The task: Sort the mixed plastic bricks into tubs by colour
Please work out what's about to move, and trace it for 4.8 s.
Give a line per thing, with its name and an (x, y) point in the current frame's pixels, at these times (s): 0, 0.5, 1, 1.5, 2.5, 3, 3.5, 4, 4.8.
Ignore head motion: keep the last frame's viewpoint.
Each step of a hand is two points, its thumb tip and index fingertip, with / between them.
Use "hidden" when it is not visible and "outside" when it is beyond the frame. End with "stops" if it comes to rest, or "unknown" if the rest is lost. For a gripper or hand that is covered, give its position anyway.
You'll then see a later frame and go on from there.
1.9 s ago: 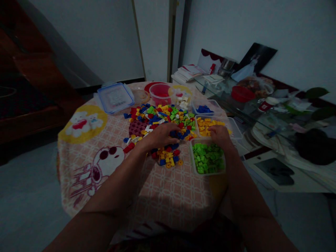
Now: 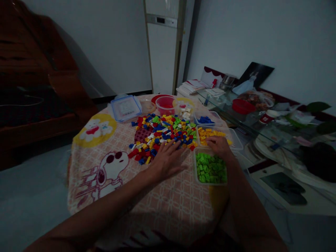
left hand: (182, 167)/(185, 150) (171, 170)/(169, 148) (178, 137)/(179, 126) (150, 153)/(141, 133) (174, 128)/(173, 120) (186, 159)/(191, 154) (186, 130)/(189, 131) (194, 149)/(196, 149) (187, 139)/(190, 139)

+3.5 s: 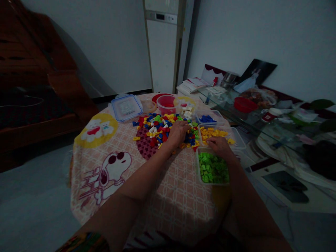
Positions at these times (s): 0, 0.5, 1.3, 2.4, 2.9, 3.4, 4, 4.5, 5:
left hand: (188, 130)/(191, 130) (197, 149)/(198, 148) (189, 138)/(192, 139) (197, 138)/(202, 131) (196, 145)/(200, 135) (196, 144)/(195, 146) (200, 140)/(202, 134) (202, 142)/(209, 134) (193, 142)/(199, 143)

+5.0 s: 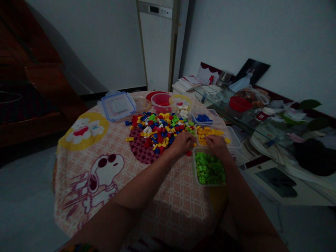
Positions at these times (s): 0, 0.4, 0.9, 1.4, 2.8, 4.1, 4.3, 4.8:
left hand: (189, 142)/(195, 143) (192, 149)/(194, 152) (191, 140)/(197, 138) (202, 145)/(201, 145) (180, 134)/(182, 134) (168, 130)/(170, 126) (169, 125)/(170, 122) (196, 141)/(199, 136)
right hand: (206, 140)/(204, 145) (203, 140)/(206, 147) (204, 140)/(203, 145) (207, 138)/(202, 136) (207, 139)/(203, 139) stops

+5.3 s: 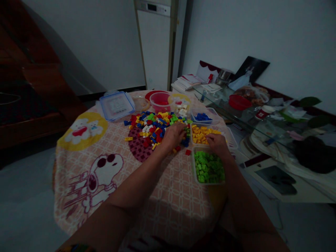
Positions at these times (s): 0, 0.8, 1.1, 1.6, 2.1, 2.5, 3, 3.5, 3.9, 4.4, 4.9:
left hand: (183, 132)/(188, 128) (181, 129)/(183, 126) (197, 141)/(199, 136) (175, 129)/(177, 122) (176, 128)/(181, 125) (171, 127)/(175, 126) (172, 132)/(176, 132) (171, 128)/(174, 130) (194, 140)/(200, 135) (180, 134)/(186, 136) (180, 134)/(185, 132)
right hand: (207, 138)/(202, 139) (207, 138)/(203, 139) (207, 138)/(202, 139) (207, 138)/(202, 139) (202, 138)/(201, 139) (198, 145)/(198, 143) (207, 136)/(205, 137) stops

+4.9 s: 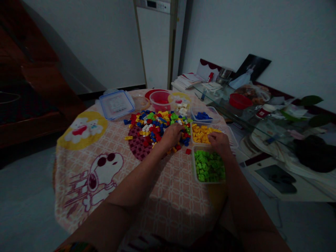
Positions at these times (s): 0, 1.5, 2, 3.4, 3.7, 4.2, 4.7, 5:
left hand: (180, 133)/(185, 131) (176, 131)/(180, 131) (182, 137)/(183, 138) (178, 132)/(180, 132) (178, 136)/(178, 137) (179, 137)/(177, 137) (179, 137)/(178, 137) (188, 136)/(188, 134)

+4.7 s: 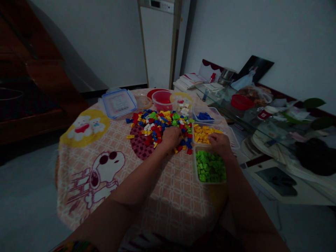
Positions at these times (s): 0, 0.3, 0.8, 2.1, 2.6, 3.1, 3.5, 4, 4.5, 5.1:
left hand: (181, 137)/(180, 137) (189, 136)/(189, 134) (185, 132)/(188, 131) (187, 132)/(187, 132) (191, 135)/(196, 131) (174, 137)/(175, 137) (172, 136)/(176, 137) (184, 133)/(186, 133) (189, 136)/(196, 137) (190, 136)/(195, 138)
right hand: (209, 137)/(206, 140) (209, 137)/(207, 141) (209, 137)/(207, 140) (209, 137)/(207, 141) (209, 137)/(206, 140) (209, 137)/(207, 141) (209, 137)/(207, 140) (209, 137)/(207, 140) (205, 137)/(200, 137) (199, 140)/(193, 141)

